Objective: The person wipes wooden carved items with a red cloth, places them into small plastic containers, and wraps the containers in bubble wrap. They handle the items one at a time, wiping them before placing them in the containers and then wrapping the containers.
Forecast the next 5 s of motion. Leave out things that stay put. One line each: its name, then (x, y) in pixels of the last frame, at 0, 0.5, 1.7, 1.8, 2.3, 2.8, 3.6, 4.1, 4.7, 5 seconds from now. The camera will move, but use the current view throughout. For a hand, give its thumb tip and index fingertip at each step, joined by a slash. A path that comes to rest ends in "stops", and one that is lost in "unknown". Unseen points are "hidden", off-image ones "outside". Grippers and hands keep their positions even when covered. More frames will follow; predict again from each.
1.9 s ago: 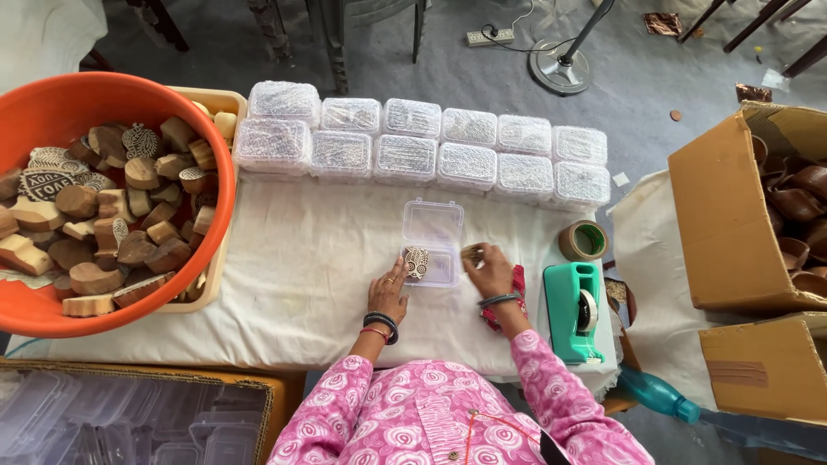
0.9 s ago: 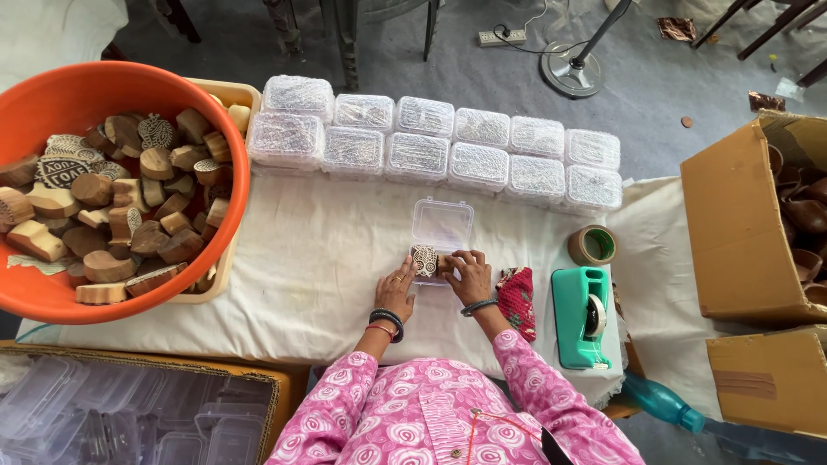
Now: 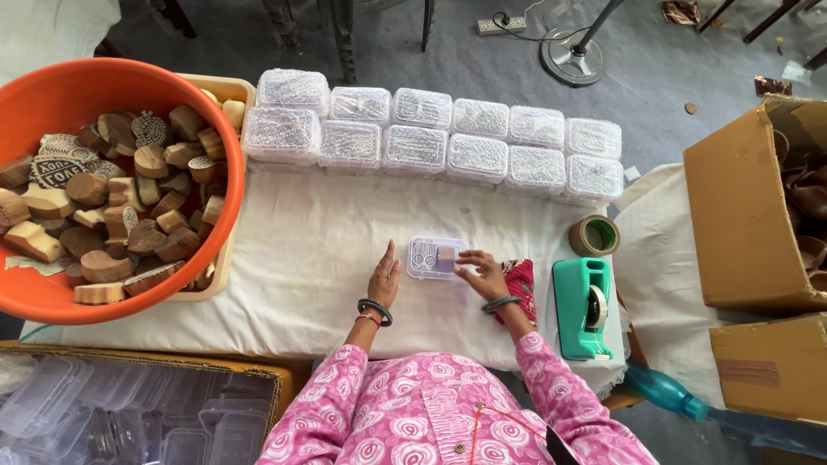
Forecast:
clear bubble wrap sheet: hidden hidden hidden hidden hidden hidden (641, 332) (628, 345) (605, 360) (590, 365)
left hand: (402, 264)/(392, 240) (416, 286)/(413, 258) (417, 279)/(412, 254) (417, 278)/(410, 254) (403, 283)/(389, 263) (381, 327)/(375, 316) (397, 324)/(395, 314) (510, 346)/(513, 333) (580, 416)/(599, 393) (569, 379)/(572, 363)
right hand: (457, 266)/(457, 259) (451, 277)/(451, 266) (464, 303)/(465, 289) (481, 329)/(481, 317) (623, 343)/(625, 338) (597, 322)/(601, 308) (663, 318)/(669, 316) (618, 344)/(616, 337) (625, 352)/(617, 348) (640, 350)/(641, 345)

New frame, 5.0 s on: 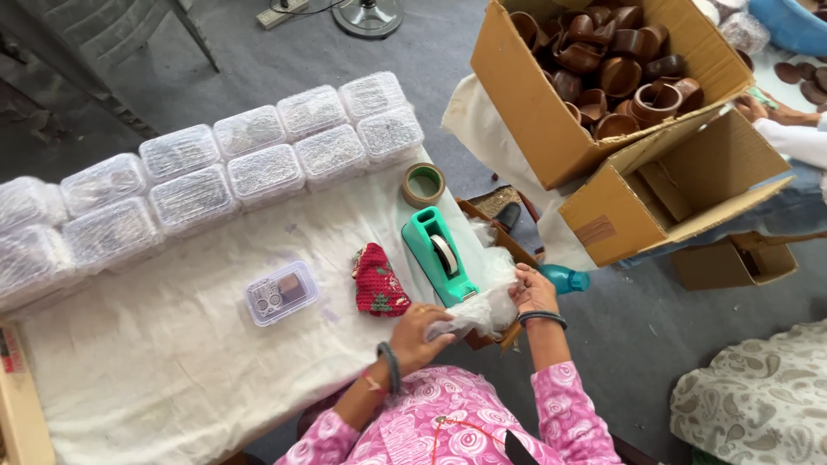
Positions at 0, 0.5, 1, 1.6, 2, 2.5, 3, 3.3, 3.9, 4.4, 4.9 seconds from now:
clear bubble wrap sheet: (478, 310) (459, 317) (386, 323) (405, 333) (260, 280) (231, 309) (215, 323) (225, 318) (229, 303) (234, 296) (217, 319)
crumpled bubble wrap piece: hidden (496, 264) (474, 286) (447, 271) (532, 256) (503, 264) (505, 232) hidden hidden hidden hidden
left hand: (452, 339)/(450, 322) (414, 335)/(415, 330) (334, 294)/(334, 281) (393, 338)/(396, 340) (265, 310)/(269, 304) (237, 331)/(240, 324) (226, 344)/(222, 335) (239, 337)/(235, 327) (241, 322)/(238, 315) (244, 318)/(240, 311) (228, 334)/(227, 330)
right hand: (522, 270)/(521, 265) (508, 241)/(508, 238) (440, 309)/(414, 275) (472, 254)/(462, 243) (553, 236)/(562, 239) (505, 260)/(501, 252) (520, 243)/(524, 226) (493, 278)/(495, 273) (511, 326)/(515, 335) (524, 320)/(528, 325) (499, 335)/(500, 337)

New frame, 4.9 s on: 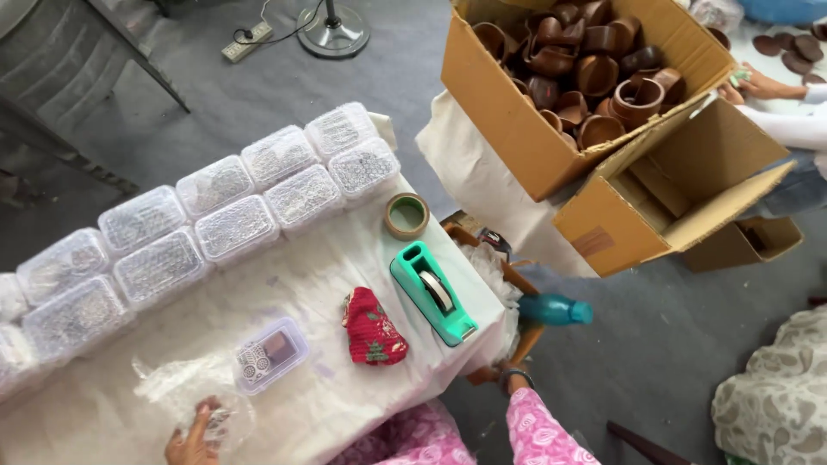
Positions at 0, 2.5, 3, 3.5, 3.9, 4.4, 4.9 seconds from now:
clear bubble wrap sheet: (196, 391) hidden hidden (221, 352) stops
small cardboard box of bubble wrap: (496, 300) (570, 378) (582, 392) (566, 374) (567, 366) stops
right hand: (500, 357)/(502, 359) (556, 460)/(561, 464) outside (552, 453)/(555, 459) (557, 441)/(558, 449) stops

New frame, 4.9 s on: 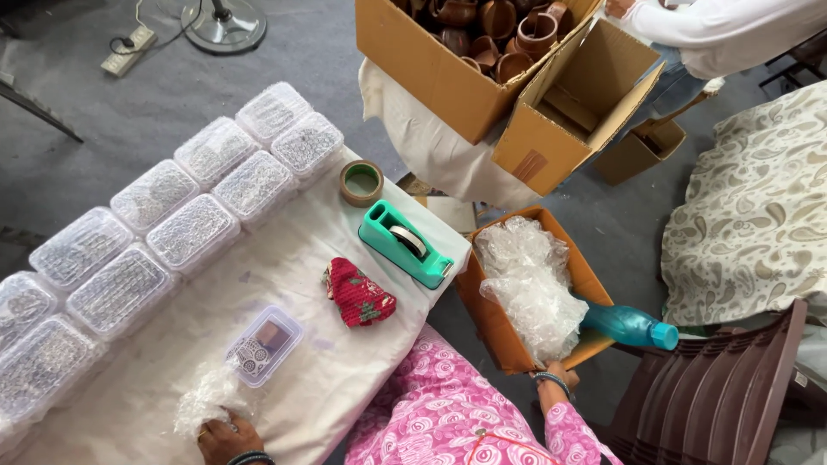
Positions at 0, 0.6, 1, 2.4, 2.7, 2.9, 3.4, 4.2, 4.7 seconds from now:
clear bubble wrap sheet: (211, 399) (207, 404) (203, 395) hidden hidden hidden (197, 423) (203, 409) (260, 391)
small cardboard box of bubble wrap: (534, 291) (544, 303) (555, 301) (543, 314) (529, 316) (512, 312) (484, 311) (458, 347) (458, 347)
right hand: (550, 359)/(554, 362) (557, 371)/(560, 375) (565, 373)/(568, 379) (563, 384)/(567, 388) (538, 380)/(540, 383) (490, 372)/(493, 372) (458, 372)/(455, 374) (421, 339)/(421, 343) (261, 382)/(252, 370)

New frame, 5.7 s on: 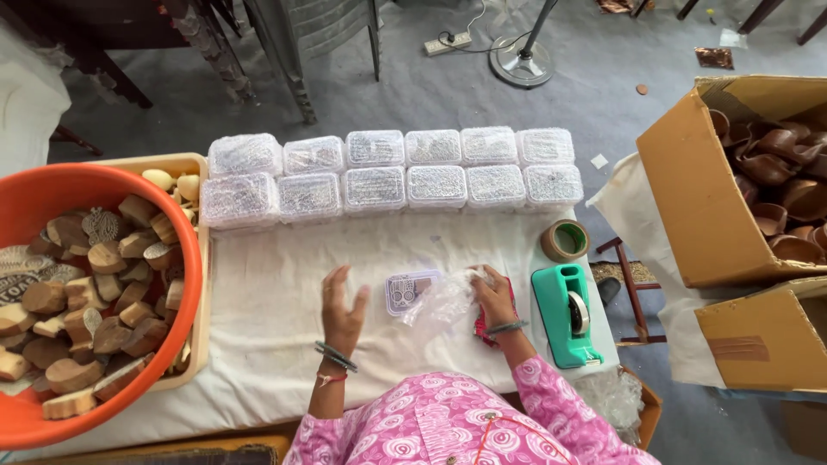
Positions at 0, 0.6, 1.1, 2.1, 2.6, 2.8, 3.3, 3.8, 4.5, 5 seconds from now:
clear bubble wrap sheet: (442, 307) (439, 303) (435, 320) (425, 300) (408, 294) (398, 288) (402, 309) (417, 301) (410, 296) (413, 294)
left hand: (367, 291)/(349, 267) (392, 279)/(397, 280) (424, 276)/(425, 287) (382, 255)/(359, 239) (392, 249)/(400, 254) (404, 258)/(413, 264) (396, 273)/(409, 280) (366, 272)/(364, 267) (361, 257)/(357, 245) (425, 312)/(407, 267)
right hand: (470, 277)/(466, 269) (495, 275)/(500, 286) (436, 297)/(443, 268) (450, 242)/(453, 247) (460, 266)/(480, 241) (436, 290)/(454, 252) (441, 281)/(427, 265) (472, 236)/(466, 244) (439, 277)/(435, 258) (456, 257)/(456, 249)

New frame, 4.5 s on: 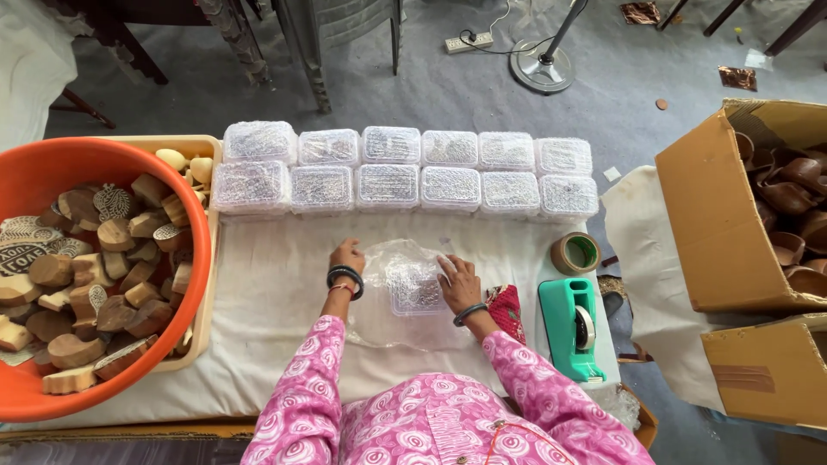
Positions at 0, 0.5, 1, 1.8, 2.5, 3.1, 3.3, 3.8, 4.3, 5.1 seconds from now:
clear bubble wrap sheet: (410, 294) (413, 294) (410, 294) (404, 293) (412, 292) (420, 303) (420, 296) (411, 285) (407, 289) (414, 271)
left hand: (363, 251)/(359, 239) (424, 312)/(409, 265) (412, 315)/(404, 284) (402, 316)/(401, 308) (406, 327)/(397, 271) (407, 310)/(390, 272) (381, 268)/(387, 275) (369, 303)/(356, 285) (385, 327)/(373, 305) (407, 275)/(402, 270)
right hand: (440, 279)/(438, 259) (459, 259)/(460, 251) (426, 289)/(437, 261) (429, 284)/(434, 261) (433, 325)/(436, 265) (438, 310)/(450, 269) (458, 268)/(458, 294) (452, 297)/(467, 270) (448, 341)/(440, 316) (443, 329)/(437, 321)

